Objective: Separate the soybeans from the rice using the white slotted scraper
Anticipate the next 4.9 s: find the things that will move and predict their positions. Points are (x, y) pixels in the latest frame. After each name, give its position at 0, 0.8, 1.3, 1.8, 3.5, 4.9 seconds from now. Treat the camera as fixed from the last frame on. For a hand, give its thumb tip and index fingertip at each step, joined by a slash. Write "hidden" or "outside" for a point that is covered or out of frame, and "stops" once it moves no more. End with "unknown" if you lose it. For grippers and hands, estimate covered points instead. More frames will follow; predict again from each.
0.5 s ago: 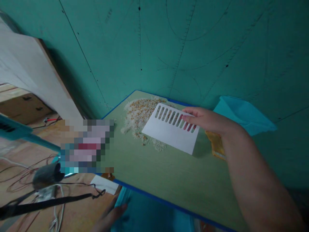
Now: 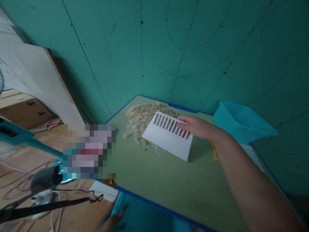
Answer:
white slotted scraper: (169, 135) (170, 139) (170, 140) (169, 141) (156, 161) (156, 163)
left hand: (120, 204)/(122, 194) (116, 204)/(120, 197) (115, 204)/(120, 188) (115, 204)/(118, 190) unknown
right hand: (175, 125)/(175, 128) (177, 128)/(176, 131) (177, 128)/(177, 131) (175, 129)/(176, 132) (160, 146)/(162, 148) (163, 151)/(164, 152)

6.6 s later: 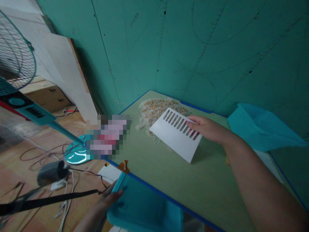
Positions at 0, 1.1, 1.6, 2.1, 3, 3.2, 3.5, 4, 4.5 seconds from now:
white slotted scraper: (176, 134) (173, 137) (170, 139) (167, 142) (161, 146) (160, 148) (158, 153) (155, 156) (154, 165)
shallow teal plastic tray: (145, 207) (146, 207) (146, 207) (147, 206) (139, 204) (134, 202) (128, 199) (131, 199) (145, 206)
pile of rice and soybeans: (158, 113) (161, 110) (166, 111) stops
left hand: (124, 191)/(119, 177) (122, 186)/(124, 176) (126, 188)/(127, 177) (124, 186)/(125, 175) (117, 186)/(118, 175) (111, 185)/(114, 175) (105, 183)/(111, 173) (106, 184)/(115, 174) (120, 186)/(127, 177)
right hand: (184, 124)/(181, 127) (182, 126)/(177, 127) (180, 128)/(176, 130) (177, 130)/(173, 132) (170, 133)/(166, 135) (169, 134)/(166, 137) (167, 137)/(164, 141) (165, 140)/(164, 145) (163, 148)/(164, 152)

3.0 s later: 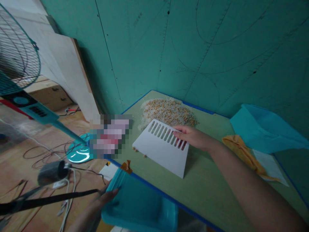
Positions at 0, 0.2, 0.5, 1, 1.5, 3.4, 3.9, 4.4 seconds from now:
white slotted scraper: (162, 147) (161, 148) (159, 153) (156, 156) (155, 166) (150, 164) (160, 139) (161, 129)
shallow teal plastic tray: (140, 204) (135, 202) (128, 199) (132, 199) (146, 207) hidden (151, 202) (150, 203)
left hand: (118, 186)/(119, 175) (111, 185)/(115, 174) (106, 183)/(111, 172) (107, 183)/(115, 174) (121, 186)/(127, 177) unknown
right hand: (172, 134)/(167, 135) (171, 134)/(167, 138) (168, 138)/(165, 141) (166, 140)/(166, 146) (164, 148)/(165, 153) (148, 193)/(152, 184) (168, 154)/(163, 153) (177, 136)/(172, 137)

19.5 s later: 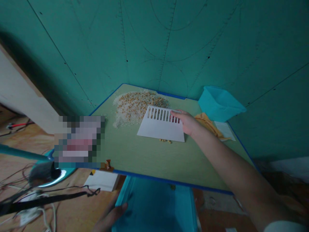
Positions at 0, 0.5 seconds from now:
white slotted scraper: (162, 124) (163, 131)
left hand: (128, 199)/(127, 195) (128, 200)/(127, 203)
right hand: (170, 112)/(173, 113) (172, 118)/(175, 119)

